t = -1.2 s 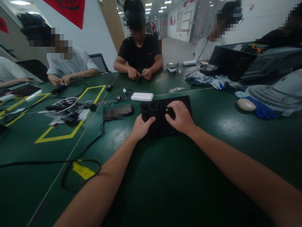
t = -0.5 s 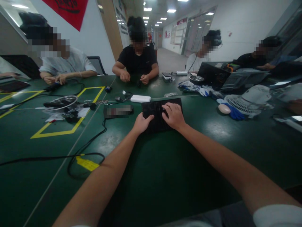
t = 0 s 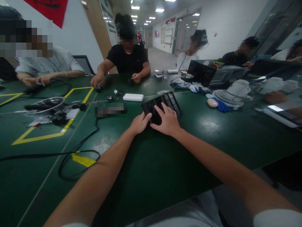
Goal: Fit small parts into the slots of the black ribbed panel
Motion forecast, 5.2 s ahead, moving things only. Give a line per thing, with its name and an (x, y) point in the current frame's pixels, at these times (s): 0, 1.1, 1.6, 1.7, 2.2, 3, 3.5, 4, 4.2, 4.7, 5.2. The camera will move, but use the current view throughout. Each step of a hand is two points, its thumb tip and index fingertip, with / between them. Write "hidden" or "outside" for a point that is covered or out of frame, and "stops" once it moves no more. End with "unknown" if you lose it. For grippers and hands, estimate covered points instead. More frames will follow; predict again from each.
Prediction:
black ribbed panel: (161, 109) (182, 93) (182, 94) (182, 94) (184, 95) (186, 91) (182, 95) (182, 96) (181, 98) stops
left hand: (151, 114)/(150, 113) (151, 119)/(147, 119) (150, 118)/(146, 121) (149, 119)/(145, 122) (149, 120)/(147, 124) (151, 121)/(148, 125) (151, 121)/(147, 125) (151, 123)/(147, 127) stops
right hand: (152, 125)/(154, 107) (187, 104)/(186, 97) (188, 105)/(186, 98) (187, 105)/(186, 99) (187, 105)/(188, 99) (189, 102)/(189, 101) (187, 103)/(186, 101) (188, 105)/(186, 102) (187, 106)/(185, 102) stops

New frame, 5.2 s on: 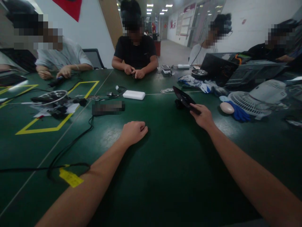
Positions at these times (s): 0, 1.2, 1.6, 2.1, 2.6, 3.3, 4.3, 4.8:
black ribbed panel: (186, 100) (182, 99) (173, 101) (167, 103) (170, 102) (167, 104) stops
left hand: (146, 128)/(140, 133) (159, 119)/(155, 122) (167, 122)/(162, 116) (166, 119)/(163, 109) (163, 113)/(159, 112) (158, 116)/(158, 113) (156, 113)/(155, 110) (156, 112)/(155, 110)
right hand: (191, 111)/(189, 104) (188, 111)/(184, 102) (183, 114)/(176, 106) (173, 117)/(168, 107) (170, 122)/(167, 110) (170, 125)/(167, 113) stops

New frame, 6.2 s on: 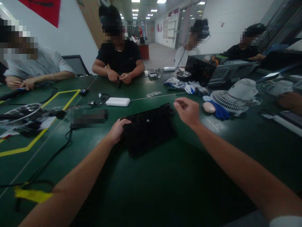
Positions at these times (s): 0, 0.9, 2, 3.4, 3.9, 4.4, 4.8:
black ribbed panel: (149, 131) (151, 132) (152, 137) (194, 101) (189, 107) (186, 88) (152, 111)
left hand: (131, 122)/(128, 120) (132, 125)/(130, 121) (138, 128)/(138, 129) (194, 115)/(202, 95) (191, 117)/(201, 105) (175, 99)/(187, 82) (139, 116)/(140, 101)
right hand: (174, 104)/(173, 103) (163, 117)/(160, 114) (151, 125)/(152, 123) (183, 109)/(200, 90) (183, 112)/(185, 103) (181, 104)/(179, 105) (172, 109)/(174, 102)

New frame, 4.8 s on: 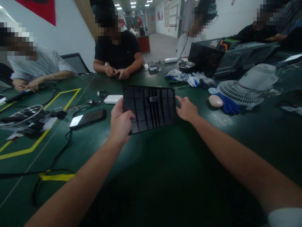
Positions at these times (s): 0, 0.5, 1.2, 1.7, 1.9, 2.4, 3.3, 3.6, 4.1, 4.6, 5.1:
black ribbed panel: (150, 109) (145, 129) (149, 132) (150, 130) (150, 130) (148, 130) (151, 135) (151, 135) (150, 134) stops
small black clamp bracket: (157, 103) (157, 103) (157, 103) (157, 103) (157, 103) (161, 103) (166, 106) stops
left hand: (135, 116)/(135, 98) (126, 135)/(127, 122) (128, 137)/(130, 125) (133, 133)/(133, 124) (134, 133)/(133, 125) (132, 131)/(132, 122) (131, 136)/(132, 126) (130, 137)/(132, 128) (130, 134)/(131, 126) (137, 127)/(133, 123) (135, 129)/(131, 123)
right hand: (173, 105)/(176, 97) (164, 105)/(172, 96) (169, 112)/(166, 100) (166, 112)/(161, 101) (164, 110)/(160, 101) (164, 110)/(161, 103) (166, 112)/(166, 107) (167, 114)/(165, 107) (165, 111)/(164, 106) (164, 110)/(165, 106) (167, 113)/(165, 101)

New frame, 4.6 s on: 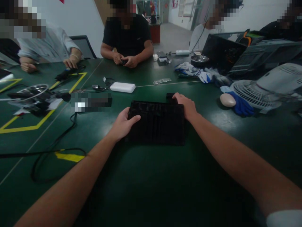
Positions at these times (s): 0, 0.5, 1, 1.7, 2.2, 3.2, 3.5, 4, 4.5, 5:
right hand: (172, 103)/(173, 99) (174, 106)/(173, 94) (173, 106)/(172, 94) (171, 106)/(170, 94) stops

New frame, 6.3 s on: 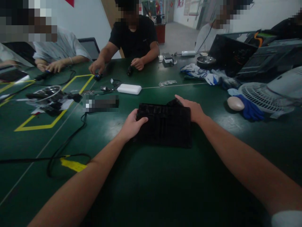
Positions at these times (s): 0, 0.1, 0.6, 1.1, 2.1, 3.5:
black ribbed panel: (163, 125) (163, 126) (162, 124) (161, 122) (165, 124) (139, 109)
small black clamp bracket: (174, 103) (173, 104) (181, 100) (192, 89) (191, 94) (196, 93)
left hand: (148, 119)/(146, 114) (148, 119)/(145, 114) (144, 117)/(144, 113) (142, 117)/(142, 111) (180, 137)/(175, 114) (105, 109)/(131, 97)
right hand: (176, 110)/(175, 96) (176, 110)/(175, 95) (180, 105)/(183, 97) (191, 95)/(194, 88) (185, 97)/(194, 89) (191, 94)/(199, 90)

